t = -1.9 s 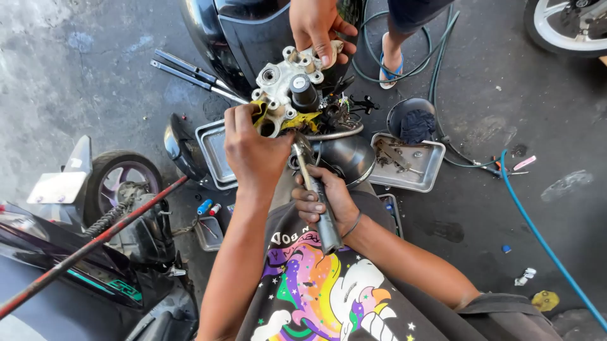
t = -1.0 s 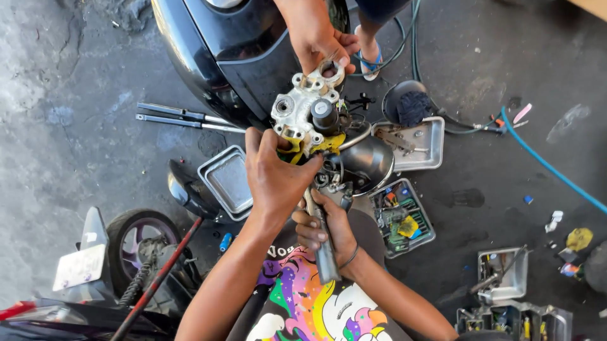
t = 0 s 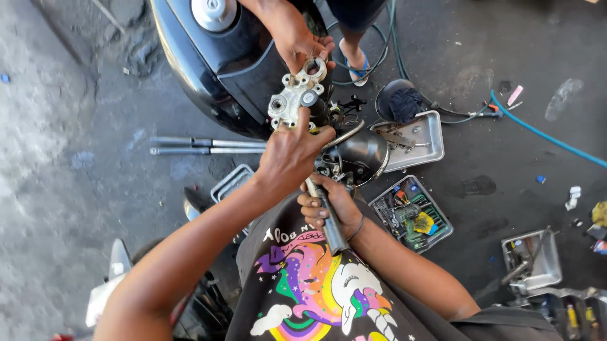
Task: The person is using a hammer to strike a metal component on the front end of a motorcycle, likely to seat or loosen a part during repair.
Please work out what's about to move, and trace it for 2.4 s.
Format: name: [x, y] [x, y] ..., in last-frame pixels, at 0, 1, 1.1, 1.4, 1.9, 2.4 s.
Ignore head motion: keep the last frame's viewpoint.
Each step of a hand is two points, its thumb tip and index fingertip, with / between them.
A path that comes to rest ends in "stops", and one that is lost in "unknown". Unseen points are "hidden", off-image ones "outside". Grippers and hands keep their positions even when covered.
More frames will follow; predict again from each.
steel ball-peen hammer: [322, 201] [379, 262] [382, 258] [392, 247] [358, 235] [257, 207]
yellow and green rag: [316, 136] [305, 154] [308, 149] [300, 155] [294, 153] [288, 158]
silver triple clamp with ignition switch: [297, 95] [290, 110] [295, 103] [296, 102] [301, 97] [295, 96]
left hand: [299, 142]/[319, 135] [288, 144]/[307, 141] [292, 144]/[311, 137] [301, 139]/[311, 144] [302, 140]/[308, 151] [275, 154]/[303, 152]
right hand: [312, 177]/[300, 187] [380, 255]/[372, 258] [381, 251]/[374, 257] [389, 247]/[383, 253] [356, 226]/[344, 230] [258, 201]/[249, 195]

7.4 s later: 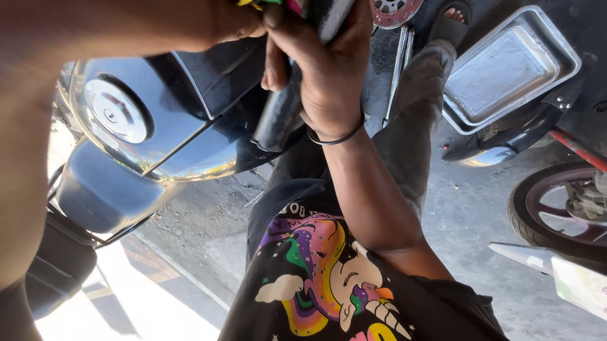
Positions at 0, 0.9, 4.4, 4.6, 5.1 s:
steel ball-peen hammer: [308, 52] [308, 85] [298, 81] [380, 87] [377, 88]
right hand: [273, 13]/[303, 14] [269, 114]/[281, 92] [262, 124]/[273, 101] [351, 107]/[357, 90] [355, 92]/[365, 101]

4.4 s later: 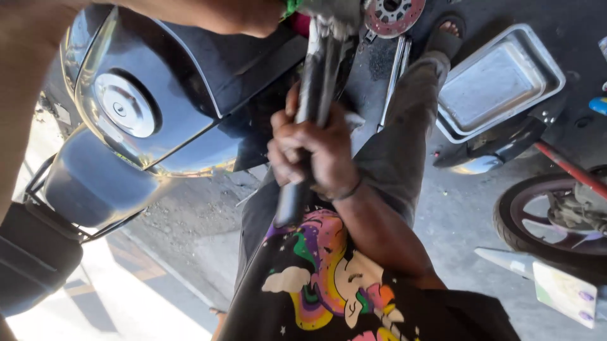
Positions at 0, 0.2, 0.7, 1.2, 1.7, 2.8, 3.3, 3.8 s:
steel ball-peen hammer: [314, 95] [387, 102] [384, 103] [466, 142] [578, 212] hidden hidden hidden
yellow and green rag: hidden hidden hidden [301, 5] outside outside outside [403, 35]
right hand: [277, 134]/[289, 112] [360, 120]/[366, 105] [362, 106]/[371, 115] [444, 152]/[451, 147] [565, 208]/[571, 201] unknown

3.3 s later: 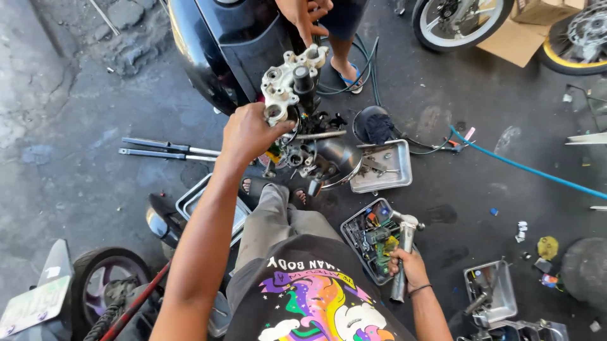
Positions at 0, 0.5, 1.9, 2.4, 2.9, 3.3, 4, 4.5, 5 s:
steel ball-peen hammer: [404, 252] [415, 236] [435, 123] [439, 115] [443, 105] [462, 95] [357, 27] [234, 70] [233, 76]
yellow and green rag: [273, 157] [258, 149] [244, 92] [268, 99] [272, 108] [277, 119] [307, 107] [307, 107] [302, 107]
left hand: [293, 122]/[265, 128] [267, 131]/[243, 119] [250, 95]/[237, 99] [258, 96]/[249, 85] [276, 103]/[266, 108] [287, 97]/[282, 112] [293, 91]/[290, 105] [293, 95]/[290, 97] [289, 97]/[290, 100]
right hand: [391, 252]/[398, 250] [400, 237]/[406, 233] [433, 148]/[429, 139] unknown

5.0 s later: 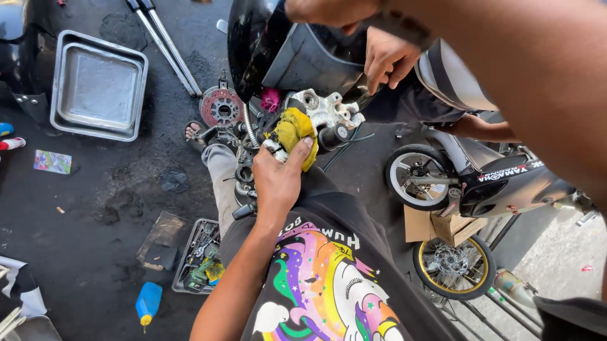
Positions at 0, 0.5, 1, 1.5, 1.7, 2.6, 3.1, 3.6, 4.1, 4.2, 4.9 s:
steel ball-peen hammer: [291, 63] [282, 64] [273, 84] [264, 39] [269, 57] [287, 91] [277, 77] [283, 11] [390, 116] [387, 130] [364, 169]
yellow and green rag: [295, 134] [294, 132] [294, 133] [299, 135] [297, 133] [302, 136] [301, 135] [300, 128] [287, 133] [280, 129] [288, 28]
silver triple clamp with ignition switch: [320, 116] [318, 114] [319, 114] [321, 114] [319, 111] [324, 116] [322, 113] [322, 105] [317, 120] [315, 123] [298, 112]
left hand: [307, 140]/[302, 136] [307, 140]/[301, 138] [307, 144]/[300, 144] [306, 139]/[301, 136] [306, 140]/[301, 145] [307, 140]/[303, 145] [309, 138]/[303, 148] [309, 138]/[302, 138] [298, 135]/[291, 133] [296, 133]/[281, 129] [288, 16]/[289, 18]
right hand: [349, 86]/[332, 88] [331, 65]/[333, 76] [325, 82]/[325, 86] [317, 43]/[298, 31] [323, 68]/[326, 76] [336, 73]/[330, 65] [328, 69]/[318, 65] [324, 61]/[319, 47] [363, 132]/[370, 116] [357, 141]/[363, 125] [332, 164]/[347, 176]

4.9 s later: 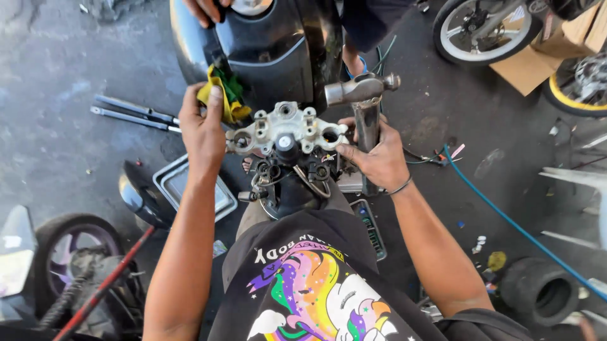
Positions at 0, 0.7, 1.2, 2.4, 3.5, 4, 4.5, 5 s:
steel ball-peen hammer: [367, 128] [372, 160] [351, 152] [378, 143] [375, 163] [403, 150] [385, 158] [351, 176]
yellow and green rag: [224, 95] [315, 137] [324, 133] [322, 131] [320, 137] [320, 132] [321, 136] [316, 134]
silver triple clamp with ignition switch: [286, 130] [290, 137] [290, 147] [283, 116] [280, 120] [278, 112] stops
left hand: [215, 91]/[219, 87] [341, 136]/[332, 137] [313, 134]/[320, 132] [312, 146]/[324, 130] [311, 145]/[322, 139] [311, 146]/[321, 142] [312, 145]/[317, 146] [310, 143]/[312, 150]
right hand: [339, 147]/[359, 144] [336, 165]/[353, 167] [328, 164]/[336, 162] [364, 158]/[370, 158] [357, 175]/[364, 183] [380, 160]/[388, 163] [357, 175]/[364, 175] [342, 189]/[349, 191]

